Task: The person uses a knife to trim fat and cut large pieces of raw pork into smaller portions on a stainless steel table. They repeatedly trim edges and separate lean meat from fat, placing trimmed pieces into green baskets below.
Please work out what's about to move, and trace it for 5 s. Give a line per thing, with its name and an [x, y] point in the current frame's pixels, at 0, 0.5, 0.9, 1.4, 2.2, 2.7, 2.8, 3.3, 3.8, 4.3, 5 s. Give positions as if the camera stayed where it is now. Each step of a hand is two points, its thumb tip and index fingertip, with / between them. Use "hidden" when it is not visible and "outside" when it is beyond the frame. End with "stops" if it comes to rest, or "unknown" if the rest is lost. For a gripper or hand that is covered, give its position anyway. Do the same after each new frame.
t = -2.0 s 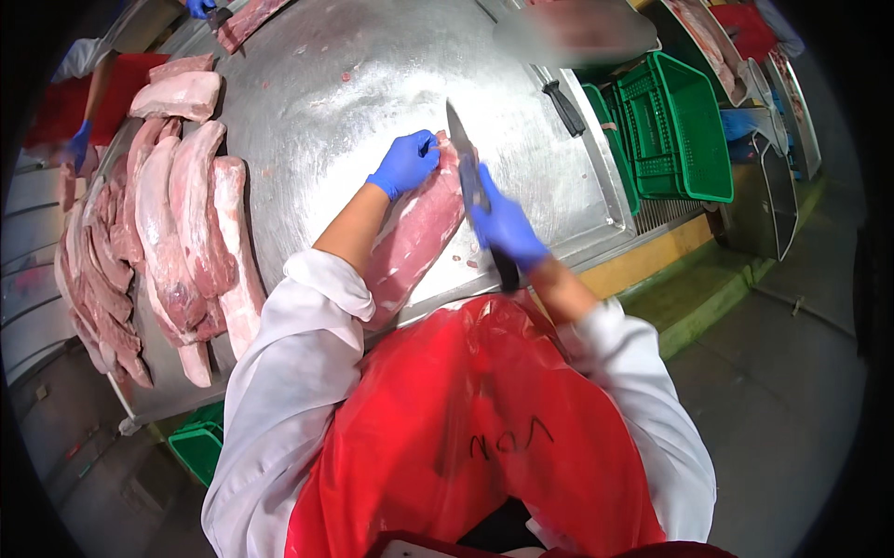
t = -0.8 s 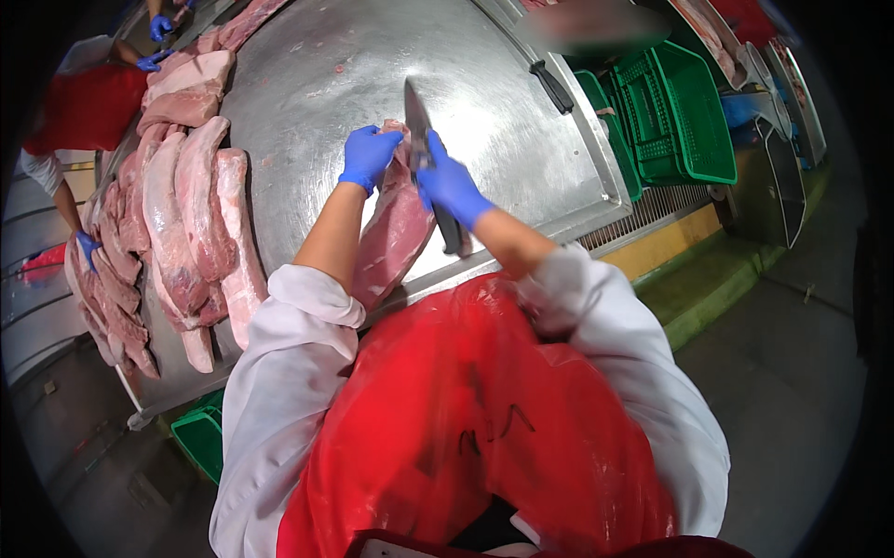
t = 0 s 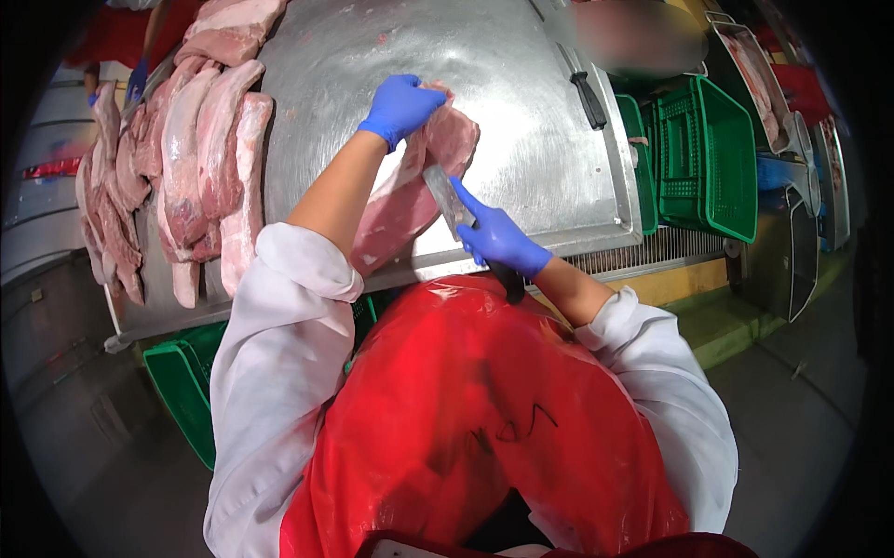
large black-handled knife: [454, 212] [427, 201] [397, 219] [388, 304] [426, 111] [438, 136] [413, 131] [441, 173] [434, 169] [492, 213] [541, 132]
lean pork loin: [416, 188] [411, 188] [419, 189] [419, 189] [399, 203] [387, 184] [386, 179] [383, 172] [363, 170] [344, 164] [328, 182]
long strip of pork trimming: [423, 126] [411, 131] [373, 148] [209, 325] hidden hidden hidden hidden hidden hidden hidden
thin sliver of pork fat: hidden hidden hidden hidden hidden hidden hidden hidden [382, 143] [382, 143] [468, 143]
left hand: [438, 94]/[427, 100] [425, 98]/[412, 104] [365, 109]/[356, 111] [102, 277]/[106, 249] [358, 286]/[339, 260] [381, 169]/[347, 150] [378, 161]/[346, 139] [367, 158]/[341, 139] [387, 177]/[365, 157] [369, 166]/[345, 151] [489, 181]/[465, 148]
right hand: [454, 214]/[449, 169] [430, 205]/[417, 160] [405, 236]/[397, 190] [394, 309]/[376, 267] [426, 119]/[409, 83] [445, 148]/[437, 114] [415, 135]/[405, 108] [463, 187]/[435, 154] [455, 185]/[439, 146] [514, 231]/[494, 188] [548, 167]/[549, 118]

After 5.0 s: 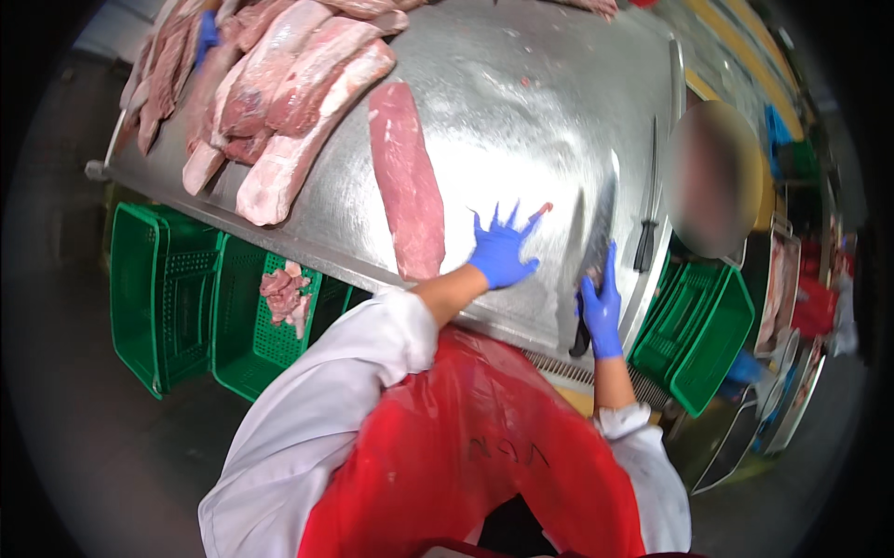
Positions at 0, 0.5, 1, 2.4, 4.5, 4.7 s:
large black-handled knife: [596, 251] [587, 261] [557, 243] [469, 248] [457, 159] [446, 174]
lean pork loin: [408, 181] [408, 181] [408, 181] [429, 170] [390, 183] [390, 183]
thin sliver of pork fat: [531, 219] [476, 243] hidden hidden hidden hidden
left hand: [529, 261]/[525, 221] [468, 256]/[463, 253] [341, 255]/[353, 229] [431, 186]/[430, 164] outside [318, 16]/[315, 3]
right hand: [584, 281]/[610, 244] [577, 294]/[601, 258] [553, 271]/[575, 231] [479, 281]/[487, 230] [451, 179]/[469, 136] [447, 195]/[458, 149]

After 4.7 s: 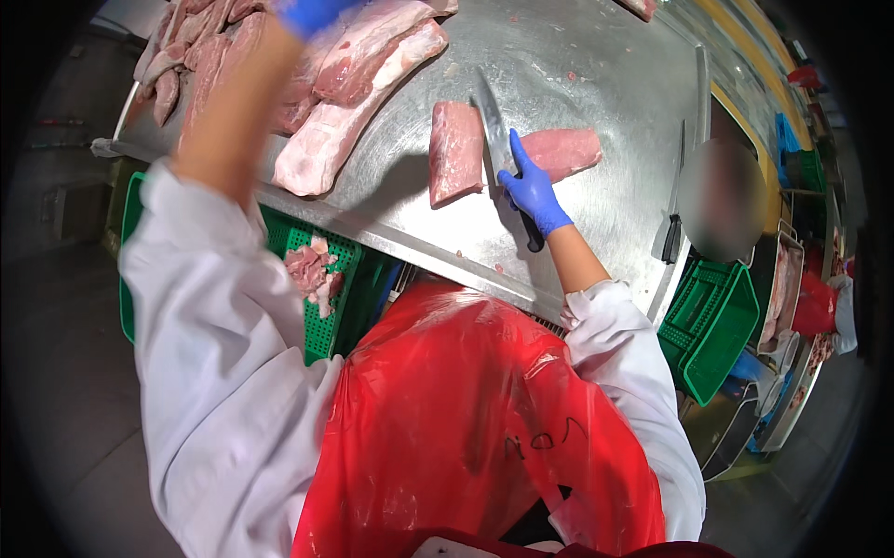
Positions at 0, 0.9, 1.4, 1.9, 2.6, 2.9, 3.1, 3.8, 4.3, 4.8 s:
large black-handled knife: [501, 156] [497, 154] [482, 162] [539, 225] [473, 177] [499, 205] [514, 216] [513, 195] [503, 211] [527, 208]
lean pork loin: [455, 153] [455, 153] [455, 153] [455, 153] [476, 208] [483, 209] [479, 208] [484, 214] stops
left hand: outside [365, 239]/[358, 231] [345, 222]/[339, 217] [381, 193]/[373, 189] [454, 177]/[453, 182] [451, 181]/[449, 188] [440, 201]/[432, 199] [462, 195]/[459, 194] [455, 194]/[452, 192] [452, 199]/[449, 199]
right hand: [501, 177]/[514, 133] [508, 157]/[485, 129] [496, 180]/[483, 146] [542, 245]/[544, 199] [489, 200]/[480, 162] [516, 219]/[494, 185] [530, 224]/[507, 187] [520, 228]/[527, 182] [523, 229]/[496, 193] [542, 221]/[503, 197]

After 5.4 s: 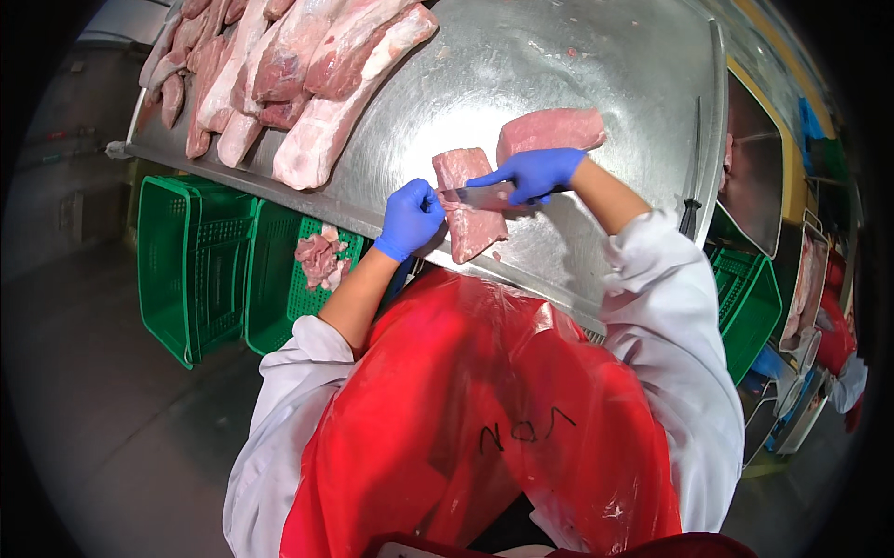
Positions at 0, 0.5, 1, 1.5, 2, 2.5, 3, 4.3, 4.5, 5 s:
large black-handled knife: [496, 195] [530, 219] [539, 249] [606, 244] [663, 346] [638, 382] [675, 328] [637, 352] [669, 331] [654, 351]
lean pork loin: [469, 206] [471, 203] [471, 203] [463, 202] [585, 179] [489, 147] hidden hidden hidden hidden
tapered half of pork loin: [550, 133] [550, 133] [550, 133] [550, 133] [610, 155] [520, 127] hidden hidden hidden hidden
long fat-covered pork loin: [346, 103] [346, 103] [346, 103] [346, 103] [346, 103] [346, 103] [346, 103] [475, 160] [565, 192] [562, 178]
small pork scrap: [447, 199] [439, 216] [429, 224] hidden hidden hidden hidden hidden hidden hidden
left hand: [436, 201]/[428, 206] [427, 214]/[419, 220] [414, 223]/[409, 225] [414, 222]/[433, 202] [611, 138]/[612, 146] [520, 144]/[512, 124] [746, 163]/[737, 126] [480, 213]/[456, 164] [534, 199]/[560, 148] [582, 206]/[595, 143]
right hand: [525, 202]/[479, 187] [558, 221]/[510, 202] [576, 249]/[528, 232] [618, 282]/[614, 234] [651, 368]/[670, 338] [621, 410]/[642, 386] [655, 363]/[676, 336] [622, 369]/[645, 343] [651, 360]/[675, 334] [634, 370]/[653, 353]

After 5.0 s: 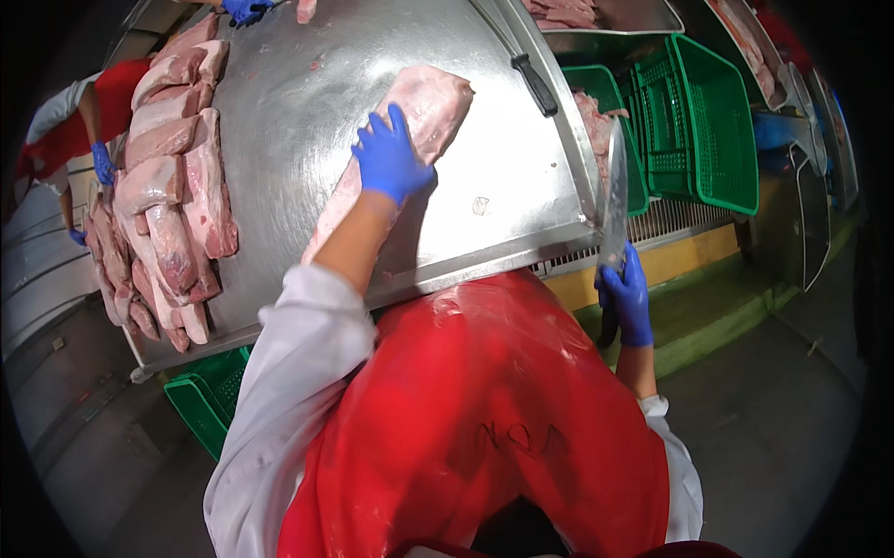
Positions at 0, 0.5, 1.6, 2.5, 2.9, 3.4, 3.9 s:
large black-handled knife: [613, 234] [544, 195] [417, 75] [400, 154] [413, 281] [567, 318] [580, 204]
long fat-covered pork loin: [384, 167] [320, 168] [367, 150] [364, 160] [370, 163] [351, 141] [368, 169]
left hand: [425, 170]/[383, 113] [321, 100]/[310, 92] [379, 85]/[360, 52] [378, 176]/[365, 137] [378, 164]/[366, 129] [353, 138]/[341, 113] [394, 118]/[369, 88]
right hand: [604, 269]/[616, 236] [545, 229]/[551, 196] [407, 80]/[411, 43] [399, 170]/[406, 123] [415, 291]/[418, 243] [559, 348]/[586, 298] [576, 247]/[593, 191]

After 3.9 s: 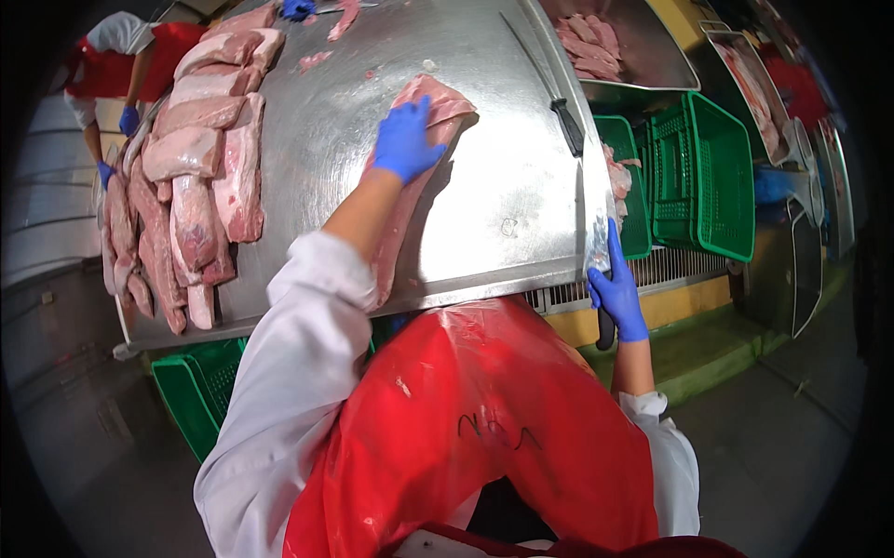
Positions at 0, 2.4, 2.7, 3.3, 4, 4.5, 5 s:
large black-handled knife: [598, 234] [358, 287] [417, 226] [355, 254] [358, 266] [380, 278] [373, 301]
long fat-covered pork loin: [405, 181] [359, 215] [359, 215] [359, 215] [370, 199] stops
small flap of pork fat: hidden hidden hidden hidden [353, 281] [337, 287] [243, 335]
right hand: [591, 272]/[610, 224] [390, 288]/[346, 277] [452, 216]/[404, 218] [377, 264]/[342, 232] [389, 276]/[355, 249] [402, 280]/[360, 266] [396, 298]/[356, 281]

